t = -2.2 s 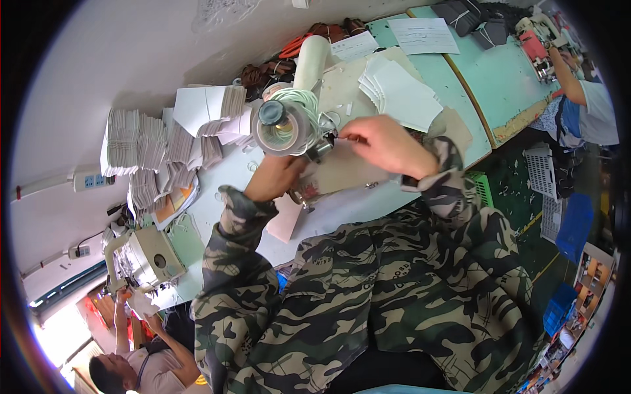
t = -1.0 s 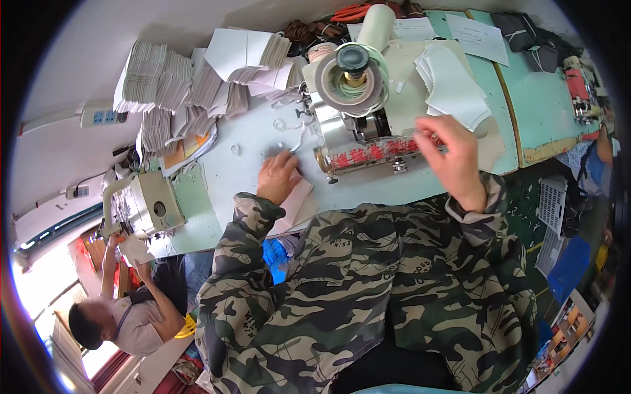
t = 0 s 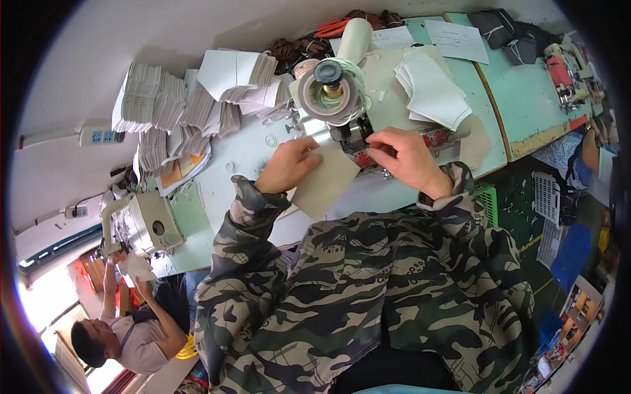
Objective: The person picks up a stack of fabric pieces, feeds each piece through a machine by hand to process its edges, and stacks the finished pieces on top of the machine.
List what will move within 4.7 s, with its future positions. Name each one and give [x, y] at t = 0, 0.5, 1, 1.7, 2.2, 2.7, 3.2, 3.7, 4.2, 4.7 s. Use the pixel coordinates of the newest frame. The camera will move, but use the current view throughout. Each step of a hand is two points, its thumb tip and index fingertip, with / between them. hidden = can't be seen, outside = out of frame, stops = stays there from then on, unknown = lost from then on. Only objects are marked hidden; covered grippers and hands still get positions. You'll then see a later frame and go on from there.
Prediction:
beige and white fabric piece: [326, 180] [372, 167] [330, 165] [383, 145] [417, 139] [465, 84] stops
beige and white fabric piece: hidden hidden [316, 185] [316, 185] [305, 186] [361, 199] [371, 167] [346, 179] [331, 164] [361, 156]
left hand: [318, 159]/[316, 154] [338, 154]/[334, 158] [324, 139]/[326, 143] [343, 140]/[342, 134] [303, 172]/[284, 158] [339, 175]/[341, 177] [343, 141]/[340, 147] [332, 160]/[329, 170] [319, 143]/[315, 150] [347, 127]/[349, 123]
right hand: [373, 153]/[371, 140] [373, 154]/[375, 143] [377, 159]/[376, 142] [396, 140]/[387, 109] [422, 132]/[422, 124] [369, 177]/[369, 165] [379, 143]/[380, 118] [374, 171]/[374, 165] [378, 151]/[378, 137] [388, 143]/[381, 118]

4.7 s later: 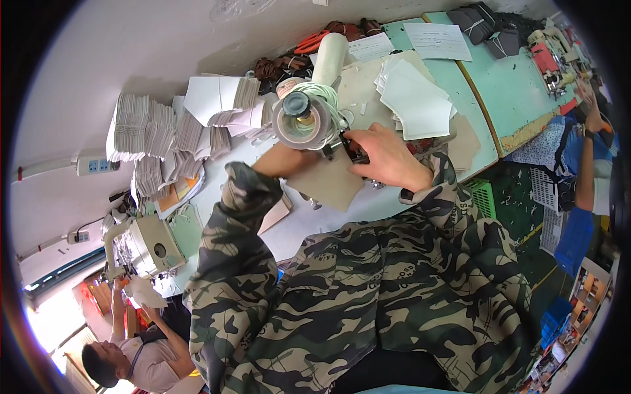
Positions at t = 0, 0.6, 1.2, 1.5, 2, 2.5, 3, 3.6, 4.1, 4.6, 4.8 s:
beige and white fabric piece: [330, 179] [424, 115] [409, 90] [409, 90] [409, 90] [409, 90] hidden hidden hidden hidden hidden
beige and white fabric piece: [276, 212] [275, 216] [311, 234] [314, 201] [351, 184] [306, 189] [403, 85] [415, 90] stops
beige and white fabric piece: hidden hidden hidden [281, 225] [281, 225] [281, 225] [281, 225] [305, 213] [312, 224] [318, 206] [346, 190]
left hand: [316, 152]/[319, 146] [270, 210]/[263, 199] [297, 216]/[296, 215] [299, 173]/[300, 184] [311, 180]/[309, 182] [298, 163]/[296, 171] [277, 177]/[267, 178] [291, 204]/[283, 197] [289, 206]/[283, 200] [309, 176]/[308, 180] [324, 166]/[322, 175]
right hand: [358, 161]/[349, 138] [403, 132]/[410, 108] [342, 208]/[342, 192] [347, 187]/[352, 181] [344, 174]/[345, 161] [347, 174]/[349, 168] [395, 100]/[387, 91] [352, 189]/[352, 176] [310, 123]/[308, 99] [353, 171]/[354, 160] [351, 162]/[350, 141]

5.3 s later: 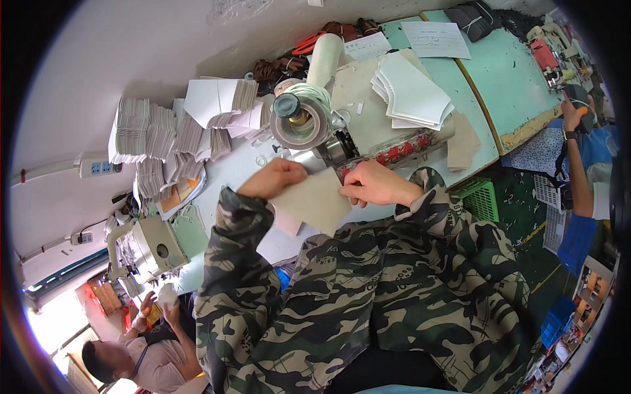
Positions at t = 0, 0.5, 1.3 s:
beige and white fabric piece: [314, 201] [353, 166] [424, 91]
beige and white fabric piece: [287, 222] [287, 222] [316, 233]
left hand: [306, 175]/[308, 181] [323, 161]/[326, 154] [303, 202]/[303, 205]
right hand: [346, 198]/[352, 198] [363, 151]/[352, 135] [361, 187]/[363, 173]

